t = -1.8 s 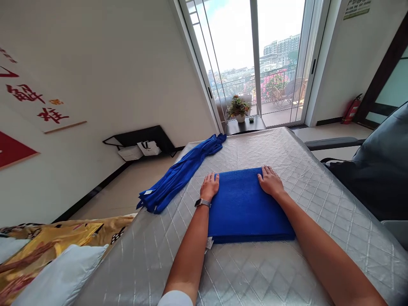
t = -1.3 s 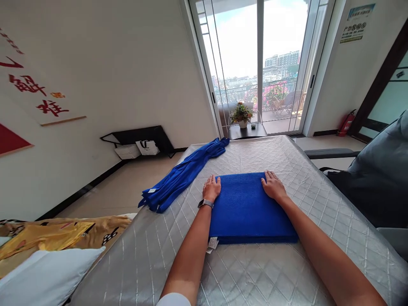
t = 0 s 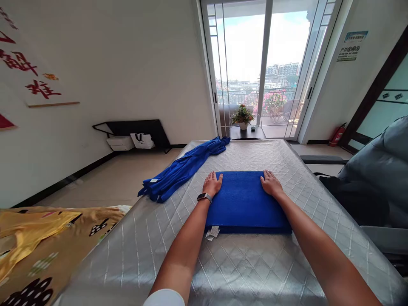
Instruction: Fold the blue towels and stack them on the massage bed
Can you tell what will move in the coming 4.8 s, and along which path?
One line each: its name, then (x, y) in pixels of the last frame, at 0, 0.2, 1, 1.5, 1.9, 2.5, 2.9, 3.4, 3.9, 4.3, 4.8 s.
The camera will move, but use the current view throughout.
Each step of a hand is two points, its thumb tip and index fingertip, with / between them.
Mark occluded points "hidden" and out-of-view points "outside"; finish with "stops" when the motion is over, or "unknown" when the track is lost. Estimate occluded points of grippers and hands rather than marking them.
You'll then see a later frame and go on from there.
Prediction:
left hand: (221, 175)/(214, 171) (222, 175)/(214, 171) (257, 191)/(252, 182) (220, 200)/(212, 189) (221, 200)/(219, 189) (273, 214)/(269, 198) (234, 218)/(231, 201) (224, 227)/(225, 215) (225, 230)/(225, 225) (224, 228)/(225, 227) (224, 226)/(225, 227)
right hand: (261, 176)/(264, 170) (263, 180)/(266, 173) (264, 189)/(269, 180) (266, 191)/(270, 182) (267, 206)/(272, 194) (268, 208)/(271, 195) (267, 207)/(272, 194) (265, 217)/(261, 213) (265, 231)/(260, 226) (272, 226)/(268, 227) (274, 223)/(270, 225)

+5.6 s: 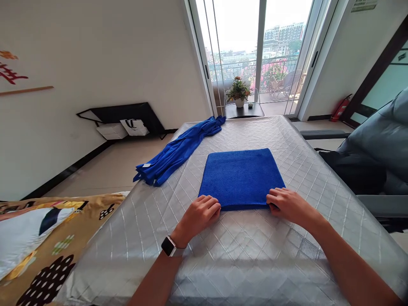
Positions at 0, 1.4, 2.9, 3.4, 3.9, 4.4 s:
left hand: (219, 208)/(221, 210) (235, 213)/(239, 197) (217, 202)/(208, 186) (220, 200)/(210, 184) (264, 167)/(257, 160) (217, 171)/(205, 165)
right hand: (274, 202)/(271, 206) (263, 191)/(267, 177) (266, 189)/(272, 177) (262, 170)/(267, 161) stops

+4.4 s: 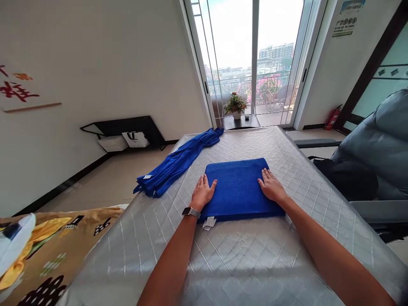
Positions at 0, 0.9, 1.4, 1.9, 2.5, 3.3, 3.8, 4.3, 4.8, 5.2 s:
left hand: (215, 181)/(204, 176) (214, 182)/(203, 176) (263, 168)/(257, 163) (218, 172)/(210, 167) (215, 174)/(206, 170) (213, 173)/(204, 167) (267, 185)/(261, 175) (221, 187)/(213, 179) stops
right hand: (258, 180)/(262, 170) (254, 165)/(257, 159) (256, 166)/(256, 159) (254, 164)/(257, 159) (256, 166)/(258, 159) (260, 179)/(264, 170) (260, 179)/(263, 170) (260, 179)/(264, 170) (262, 181)/(265, 171) (263, 189)/(267, 179)

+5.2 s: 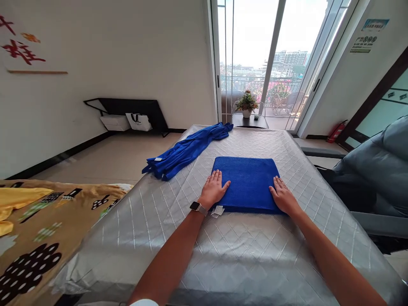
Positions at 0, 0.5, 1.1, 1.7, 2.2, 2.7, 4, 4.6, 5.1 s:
left hand: (229, 181)/(220, 172) (229, 182)/(220, 172) (270, 191)/(263, 178) (224, 200)/(214, 186) (270, 188)/(261, 177) (236, 176)/(226, 169) (255, 174)/(248, 165) (223, 161)/(217, 158) (226, 189)/(226, 186)
right hand: (270, 187)/(273, 178) (268, 187)/(272, 178) (269, 187)/(272, 178) (269, 190)/(272, 180) (267, 192)/(271, 181) (267, 192)/(272, 181) (263, 164)/(265, 159) (263, 164)/(265, 159) (272, 180)/(267, 177)

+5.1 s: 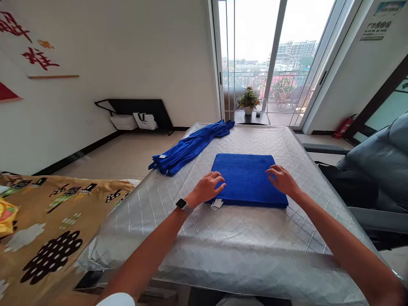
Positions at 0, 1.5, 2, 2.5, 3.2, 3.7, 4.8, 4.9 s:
folded blue towel: (247, 178) (250, 180) (281, 220) (273, 116) (266, 138) stops
loose blue towel: hidden hidden hidden hidden hidden hidden (220, 172) (225, 182)
left hand: (224, 184)/(225, 181) (208, 197)/(216, 190) (209, 176)/(207, 172) (241, 108)/(242, 105) (246, 151)/(248, 149) (188, 161)/(192, 158) (226, 212)/(224, 208) (224, 219)/(225, 217)
right hand: (270, 175)/(265, 173) (296, 195)/(289, 190) (368, 184)/(356, 169) (312, 107)/(311, 102) (291, 153)/(289, 150) (289, 171)/(289, 169) (266, 187)/(263, 190) (265, 189)/(262, 191)

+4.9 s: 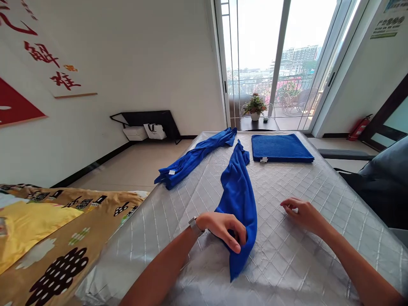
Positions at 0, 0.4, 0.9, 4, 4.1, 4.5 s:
loose blue towel: (238, 200) (243, 213) (246, 219) (303, 261) (287, 236) (275, 169)
left hand: (240, 251)/(240, 244) (230, 243)/(236, 228) (250, 224)/(246, 220) (160, 174)/(147, 177) (170, 165)/(157, 168) (160, 157)/(147, 158)
right hand: (284, 206)/(280, 208) (283, 209)/(278, 210) (278, 216)/(273, 216) unknown

